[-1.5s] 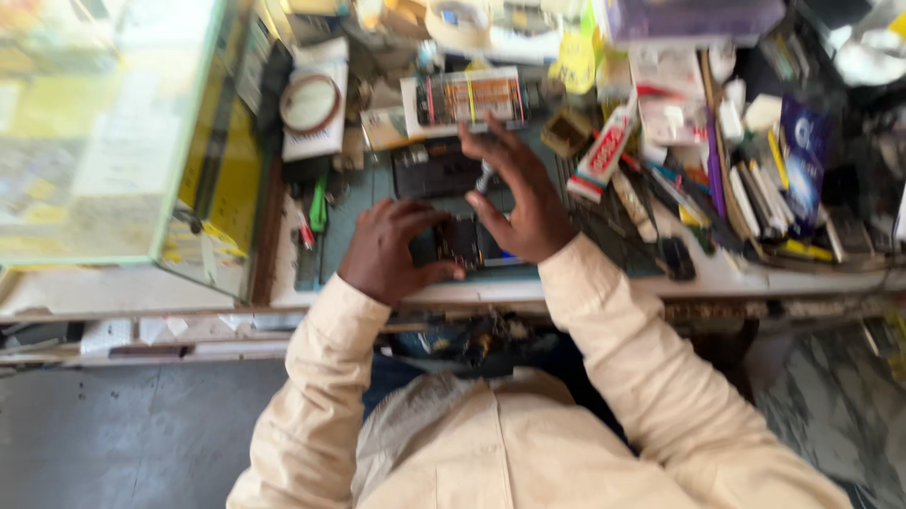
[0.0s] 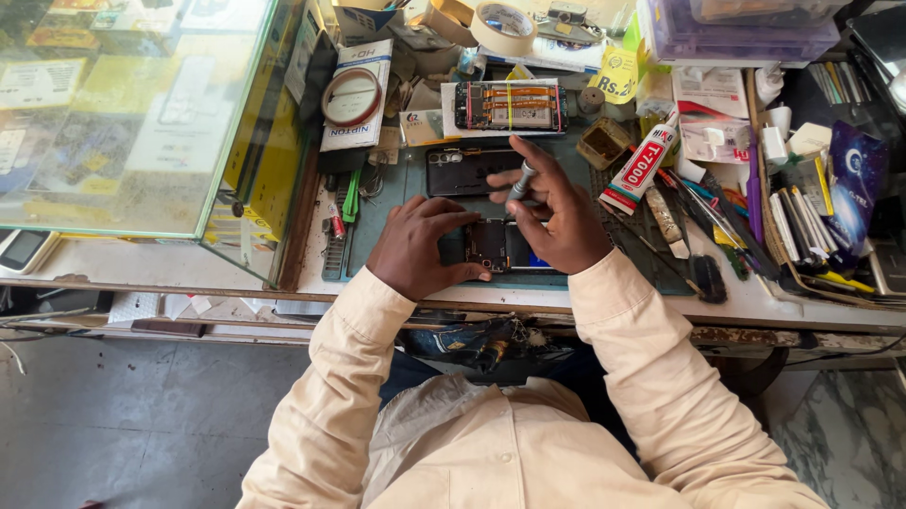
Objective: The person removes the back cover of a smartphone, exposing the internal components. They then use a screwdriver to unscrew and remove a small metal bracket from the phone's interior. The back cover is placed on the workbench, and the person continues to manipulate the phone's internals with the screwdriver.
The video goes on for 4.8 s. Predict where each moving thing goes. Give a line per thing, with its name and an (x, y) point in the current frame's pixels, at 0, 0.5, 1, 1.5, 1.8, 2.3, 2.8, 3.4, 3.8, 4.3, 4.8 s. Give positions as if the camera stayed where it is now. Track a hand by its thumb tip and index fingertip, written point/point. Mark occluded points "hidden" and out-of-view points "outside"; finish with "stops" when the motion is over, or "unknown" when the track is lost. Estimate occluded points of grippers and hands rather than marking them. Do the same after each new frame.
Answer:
silver precision screwdriver: (521, 184) (532, 177) (524, 185) (514, 193) (510, 189) (518, 183) (525, 183) (552, 181) (545, 186) (528, 199) (498, 221)
left hand: (487, 283)/(475, 217) (483, 287)/(475, 217) (482, 287)/(474, 216) (482, 287)/(473, 217) (482, 287)/(473, 215) (481, 286)/(474, 215) (485, 286)/(468, 213) (480, 283)/(471, 209) (481, 286)/(471, 209) (482, 281)/(470, 212) (440, 238)/(463, 201)
right hand: (513, 207)/(517, 140) (521, 197)/(534, 127) (514, 205)/(519, 141) (497, 211)/(501, 157) (497, 209)/(502, 149) (509, 200)/(505, 146) (516, 195)/(523, 143) (536, 188)/(568, 138) (531, 195)/(555, 143) (515, 213)/(531, 160) (487, 237)/(490, 183)

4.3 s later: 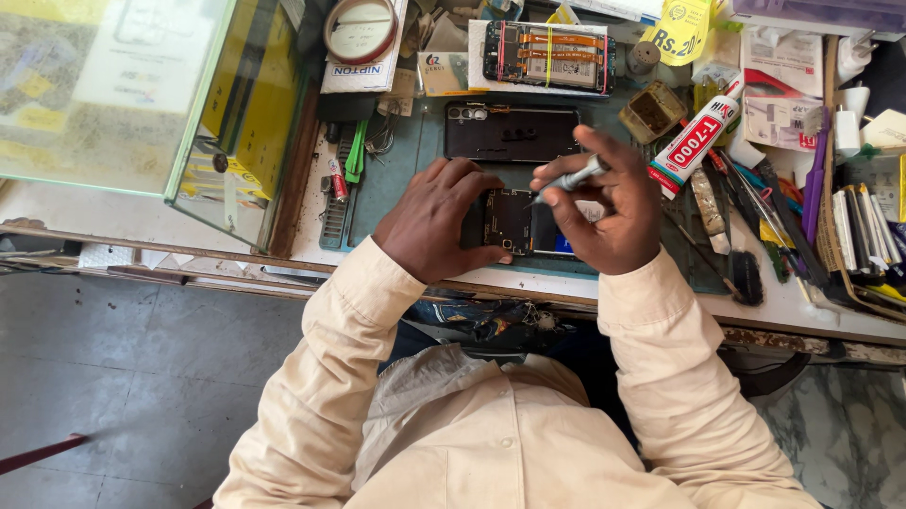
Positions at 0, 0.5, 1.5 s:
silver precision screwdriver: (572, 180) (534, 203) (509, 218)
left hand: (503, 264)/(499, 184) (461, 212)/(492, 172) (472, 226)/(490, 189)
right hand: (552, 193)/(584, 133) (518, 218)/(532, 156) (489, 244)/(500, 183)

